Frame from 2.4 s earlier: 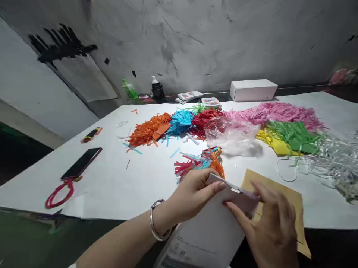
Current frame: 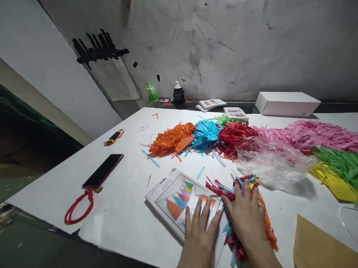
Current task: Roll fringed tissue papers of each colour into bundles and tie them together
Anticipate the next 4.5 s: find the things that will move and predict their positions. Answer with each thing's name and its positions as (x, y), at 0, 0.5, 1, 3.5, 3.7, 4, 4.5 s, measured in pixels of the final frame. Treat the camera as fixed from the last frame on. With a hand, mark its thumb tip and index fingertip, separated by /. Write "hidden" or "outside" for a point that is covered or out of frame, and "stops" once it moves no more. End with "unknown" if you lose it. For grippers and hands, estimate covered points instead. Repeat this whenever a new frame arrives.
printed tassel garland packet: (183, 205) (183, 202) (181, 197) (245, 222) (252, 221) (251, 224) (250, 224)
multicoloured tissue tassel bundle: (247, 212) (256, 221) (239, 236) hidden hidden hidden hidden
left hand: (205, 239)/(221, 211) (187, 234)/(204, 209) (192, 224)/(199, 197) outside/(239, 247) outside (242, 261)/(250, 260) (231, 222)/(226, 197)
right hand: (226, 194)/(235, 184) (235, 206)/(241, 190) (237, 259)/(220, 252) (213, 212)/(215, 185) (212, 213)/(214, 191) (227, 199)/(223, 184) (270, 204)/(282, 190)

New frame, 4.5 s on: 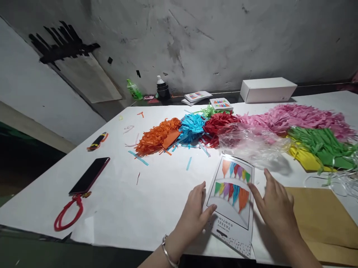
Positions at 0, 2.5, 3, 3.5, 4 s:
printed tassel garland packet: (231, 203) (228, 230) (228, 232) (246, 256) outside
left hand: (214, 203)/(210, 184) (198, 188)/(193, 198) (195, 189)/(190, 201) (218, 229)/(220, 232) (233, 260)/(232, 242)

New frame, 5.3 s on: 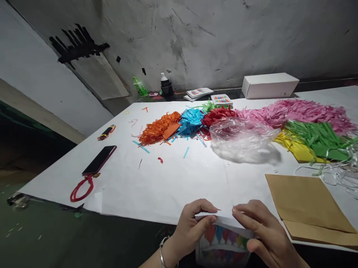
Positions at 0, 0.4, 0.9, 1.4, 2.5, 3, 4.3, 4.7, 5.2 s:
printed tassel garland packet: (224, 240) (227, 242) (227, 246) (230, 241) (215, 155) (205, 148) (203, 183) (201, 173) (206, 160)
brown folded paper: (308, 208) (308, 208) (308, 208) (308, 208) (308, 208) (308, 208) (308, 208) (308, 208) (316, 189)
left hand: (216, 218)/(217, 215) (228, 236)/(221, 205) (233, 240)/(219, 197) (218, 217)/(212, 201) (221, 146)/(235, 141) (200, 133)/(211, 127) (198, 148)/(197, 153) (211, 149)/(206, 152) (287, 179)/(290, 172)
right hand: (247, 233)/(234, 214) (238, 232)/(223, 222) (234, 239)/(224, 236) (273, 233)/(246, 205) (242, 141)/(227, 138) (235, 142)/(228, 135) (202, 151)/(204, 147) (229, 165)/(228, 159) (299, 179)/(297, 174)

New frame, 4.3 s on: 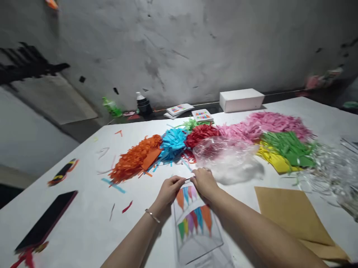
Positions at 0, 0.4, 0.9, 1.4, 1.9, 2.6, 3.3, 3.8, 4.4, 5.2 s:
printed tassel garland packet: (196, 223) (192, 212) (196, 194) (196, 194) (196, 194) (187, 224) (184, 236) (185, 242) (187, 241) (193, 136)
brown folded paper: (294, 223) (294, 223) (284, 224) (284, 224) (282, 226) (265, 199) stops
left hand: (186, 179)/(186, 184) (199, 178)/(195, 181) (276, 199)/(277, 189) (280, 188)/(273, 195) (283, 186)/(274, 195) (203, 182)/(202, 180) (190, 190)/(190, 190) (189, 188)/(190, 188) (190, 188)/(189, 181) (180, 135)/(184, 136)
right hand: (190, 180)/(192, 174) (221, 194)/(219, 187) (286, 195)/(283, 189) (285, 189)/(279, 188) (283, 191)/(279, 191) (251, 189)/(252, 192) (190, 187)/(195, 188) (191, 191)/(196, 187) (190, 187)/(190, 193) (228, 189)/(223, 179)

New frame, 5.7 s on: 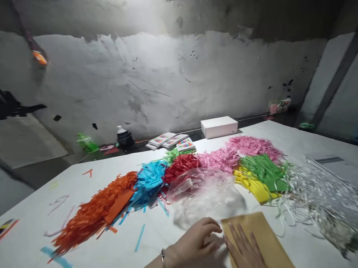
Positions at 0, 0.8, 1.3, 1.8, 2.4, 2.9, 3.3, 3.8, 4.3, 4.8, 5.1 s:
brown folded paper: (259, 232) (277, 204) stops
stack of green fringed tissue: (266, 171) (261, 168) (260, 167) (259, 169) (261, 169) stops
left hand: (219, 245)/(224, 234) (273, 175)/(272, 171) (274, 171)/(269, 175) (275, 176)/(271, 176) (275, 176)/(272, 175) (276, 177)/(273, 176) (277, 177)/(273, 176) (275, 177)/(272, 176) (277, 177)/(272, 177) (273, 178)/(273, 177) (272, 177)/(275, 177)

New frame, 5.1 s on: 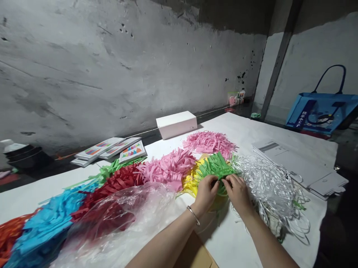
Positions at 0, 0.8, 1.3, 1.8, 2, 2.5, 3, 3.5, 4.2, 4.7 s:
light green fringed tissue sheet: hidden hidden (233, 178) (242, 177) (247, 176) (221, 192) outside hidden outside outside
stack of green fringed tissue: (216, 167) (215, 168) (216, 169) (201, 140) (211, 151) (219, 166) stops
left hand: (219, 183)/(222, 182) (223, 178)/(225, 179) (221, 182)/(221, 185) (185, 138)/(185, 139) (207, 155)/(206, 154) (209, 203)/(216, 198) outside outside unknown
right hand: (224, 180)/(225, 185) (236, 179)/(230, 175) (240, 175)/(239, 170) unknown

